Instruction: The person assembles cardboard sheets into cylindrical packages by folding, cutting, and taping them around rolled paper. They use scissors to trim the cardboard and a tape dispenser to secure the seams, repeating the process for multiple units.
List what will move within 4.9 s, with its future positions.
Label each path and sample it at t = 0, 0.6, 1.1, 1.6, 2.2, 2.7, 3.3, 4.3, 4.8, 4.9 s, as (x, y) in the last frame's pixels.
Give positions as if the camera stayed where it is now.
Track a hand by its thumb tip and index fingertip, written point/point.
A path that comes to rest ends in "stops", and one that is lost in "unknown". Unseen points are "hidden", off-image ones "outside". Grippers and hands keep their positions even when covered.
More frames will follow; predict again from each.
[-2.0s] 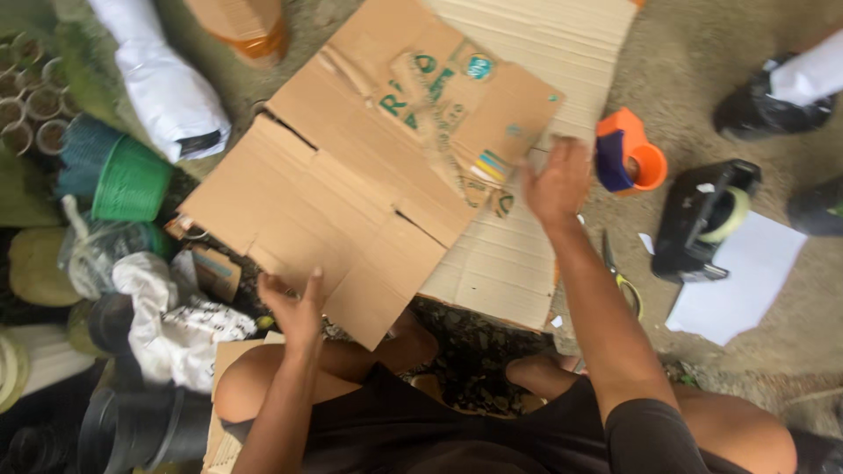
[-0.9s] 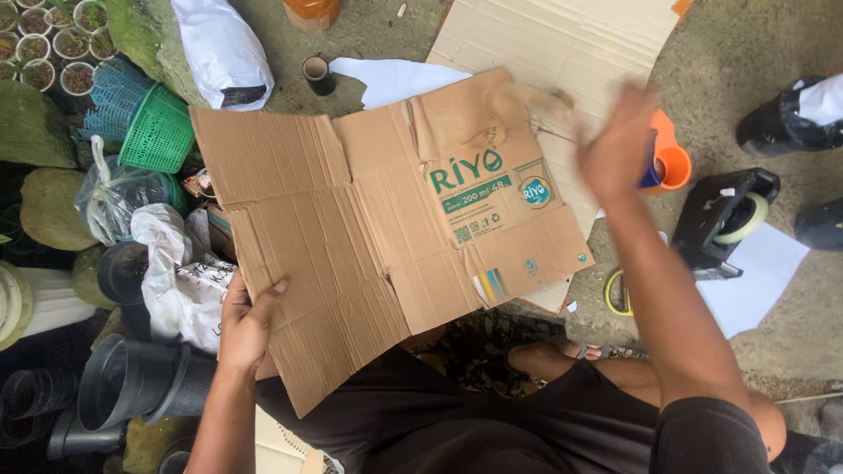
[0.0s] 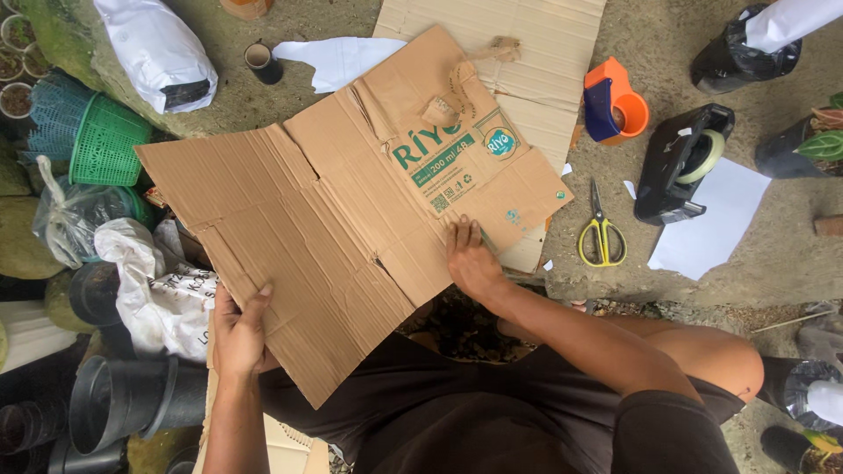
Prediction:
brown Riyo-printed cardboard sheet: (356, 211) (329, 206) (383, 167) (386, 168) (387, 159) (410, 154) (405, 154) (401, 157) (398, 138) (409, 151)
yellow-handled scissors: (601, 229) (601, 229) (601, 229) (599, 224) (601, 219) (585, 223) (488, 252) (600, 204) stops
black pot with white paper roll: (757, 45) (757, 45) (757, 45) (757, 45) (757, 45) (757, 45) (757, 45) (757, 45) (769, 30) (766, 26)
left hand: (266, 289)/(247, 265) (236, 300)/(214, 278) (271, 299)/(256, 283) (261, 281)/(236, 270) (271, 287)/(254, 269) (298, 276)/(274, 265) (467, 292)/(471, 283) (428, 316)/(425, 309) (285, 240)/(222, 231) (273, 252)/(202, 246)
right hand: (460, 249)/(454, 219) (550, 156)/(547, 134) (591, 121)/(599, 105) (584, 258)/(603, 236) (601, 239)/(611, 224) (588, 241)/(586, 227) (505, 261)/(487, 259) (713, 96)/(817, 80) (719, 51)/(824, 16) (715, 50)/(812, 4)

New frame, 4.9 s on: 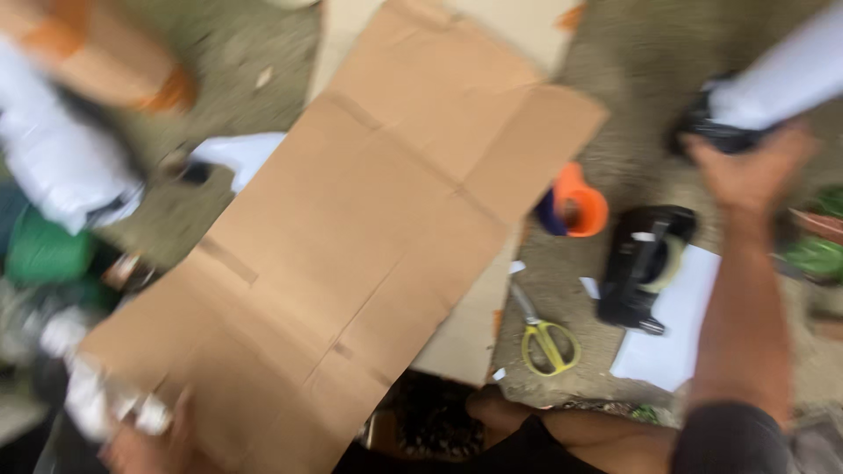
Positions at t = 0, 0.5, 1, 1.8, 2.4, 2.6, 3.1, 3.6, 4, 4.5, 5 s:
brown Riyo-printed cardboard sheet: (349, 244) (334, 240) (322, 231) (350, 222) (362, 213) (361, 200) (367, 191) (372, 183) (370, 187) (362, 222) (348, 263)
black pot with white paper roll: (744, 100) (478, 235) (337, 309) (362, 287) hidden hidden hidden hidden hidden (293, 245) (293, 245)
left hand: (186, 384)/(107, 385) (199, 383)/(220, 349) (246, 368)/(256, 327) (360, 348)/(348, 324) (335, 339)/(351, 314) (362, 329)/(356, 313) (377, 308)/(362, 302) (388, 282)/(365, 285) (382, 299)/(344, 295) (348, 365)/(302, 344) (303, 429)/(276, 398)
right hand: (678, 141)/(788, 96) (469, 327)/(460, 237) (340, 374)/(344, 315) (350, 313)/(367, 262) (362, 294)/(370, 274) (364, 260)/(376, 272) (377, 230)/(386, 237) (379, 224)/(410, 231) (384, 221)/(410, 228) (391, 234)/(407, 239) (352, 337)/(386, 255)

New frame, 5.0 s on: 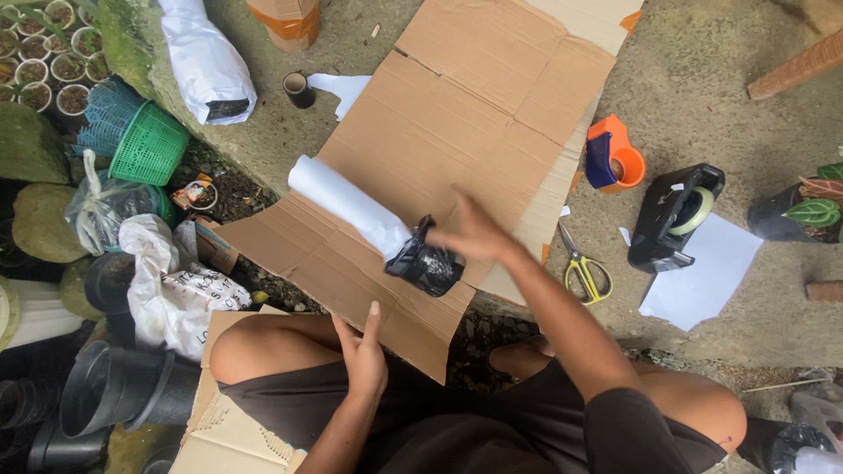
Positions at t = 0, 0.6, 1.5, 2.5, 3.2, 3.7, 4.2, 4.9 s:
brown Riyo-printed cardboard sheet: (435, 171) (392, 182) (404, 181) (394, 184) (405, 183) (410, 179) (412, 182) (413, 187)
yellow-handled scissors: (581, 267) (581, 267) (581, 267) (581, 267) (585, 263) (584, 263) (570, 253) (533, 211)
black pot with white paper roll: (389, 234) (579, 126) (697, 102) (712, 95) stops
left hand: (371, 312)/(343, 293) (279, 320)/(271, 299) (420, 292)/(434, 295) (406, 301)/(418, 304) (466, 240)/(480, 242) (479, 217)/(484, 212) (480, 229)/(493, 229) (492, 238)/(507, 236)
right hand: (424, 238)/(454, 184) (534, 184)/(626, 140) (655, 105)/(747, 122) (653, 151)/(724, 137) (582, 304)/(602, 281) (590, 296)/(605, 279) (570, 278)/(573, 266) (524, 228)/(537, 243)

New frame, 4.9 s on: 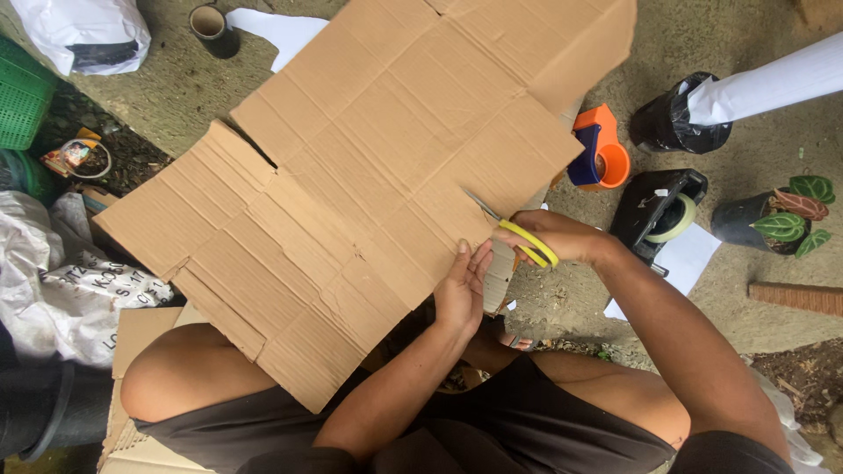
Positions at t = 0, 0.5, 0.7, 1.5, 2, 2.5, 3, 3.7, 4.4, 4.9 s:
brown Riyo-printed cardboard sheet: (369, 178) (369, 175) (364, 177) (372, 174) (368, 169) (354, 175) (358, 182) (355, 188) (358, 186) (334, 188)
yellow-handled scissors: (514, 232) (497, 228) (492, 233) (508, 228) (475, 206) (453, 184) (463, 186) (476, 190) (452, 179) (450, 175)
left hand: (460, 244)/(475, 239) (461, 251)/(472, 245) (459, 238)/(473, 233) (462, 242)/(480, 222) (459, 243)/(467, 226) (462, 247)/(476, 233) (463, 250)/(474, 238) (454, 254)/(473, 241) (469, 260)/(483, 250) (476, 263)/(485, 253)
right hand: (497, 238)/(508, 251) (484, 229)/(505, 254) (479, 236)/(492, 255) (492, 219)/(515, 251) (454, 201)/(470, 225) (434, 186)/(453, 202) (442, 179)/(468, 208) (462, 175)/(479, 215) (419, 171)/(462, 204) (430, 179)/(454, 192)

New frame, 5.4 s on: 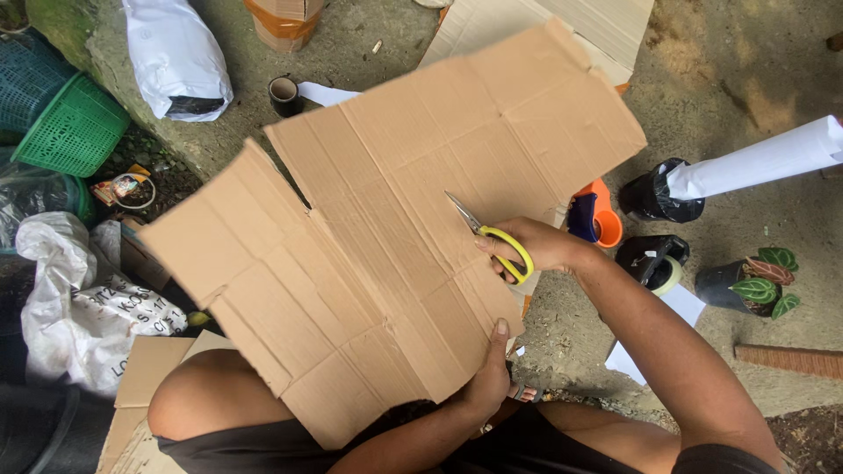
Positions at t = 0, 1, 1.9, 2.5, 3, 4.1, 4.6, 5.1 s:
brown Riyo-printed cardboard sheet: (382, 237) (364, 236) (363, 242) (358, 252) (347, 272) (381, 200) (414, 210) (414, 210)
yellow-handled scissors: (491, 240) (471, 229) (458, 176) (447, 141) (452, 81) (589, 214) (512, 383) (481, 365)
left hand: (499, 326)/(525, 340) (505, 343)/(523, 349) (503, 338)/(524, 346) (507, 335)/(523, 336) (504, 340)/(510, 330) (526, 282)/(528, 283) (508, 365)/(516, 360) (480, 366)/(485, 353)
right hand: (478, 237)/(494, 261) (458, 231)/(466, 243) (443, 168)/(443, 194) (430, 134)/(447, 159) (432, 65)/(437, 103) (571, 210)/(581, 215) (530, 376)/(495, 382) (520, 366)/(511, 353)

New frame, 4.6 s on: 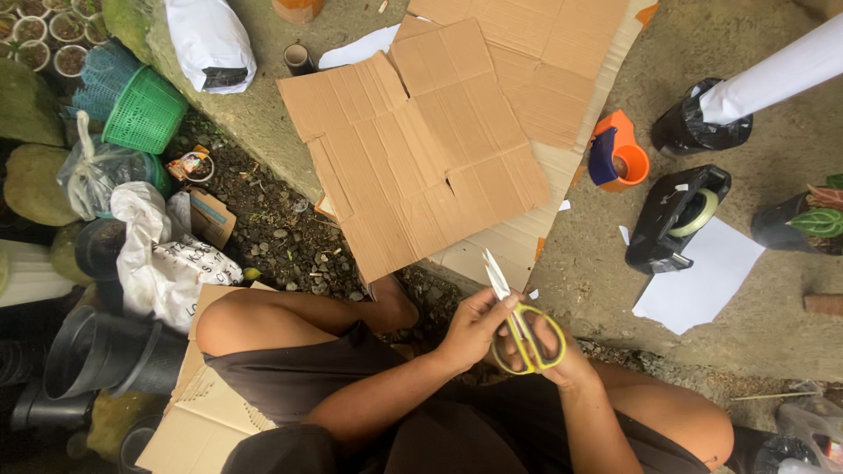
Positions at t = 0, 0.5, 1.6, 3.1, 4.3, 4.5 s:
brown Riyo-printed cardboard sheet: (415, 147) (415, 147) (408, 63) (459, 150) stops
yellow-handled scissors: (520, 321) (493, 306) (572, 334) (497, 259) (375, 153) (524, 229)
left hand: (512, 300)/(524, 297) (489, 305)/(497, 294) (364, 205)/(367, 187) (327, 194)/(324, 191) (378, 200)/(357, 183) (378, 199)/(359, 182)
right hand: (540, 314)/(507, 323) (535, 309)/(527, 298) (583, 325)/(572, 305) (530, 281)/(519, 263) (407, 170)/(401, 158) (559, 259)/(542, 238)

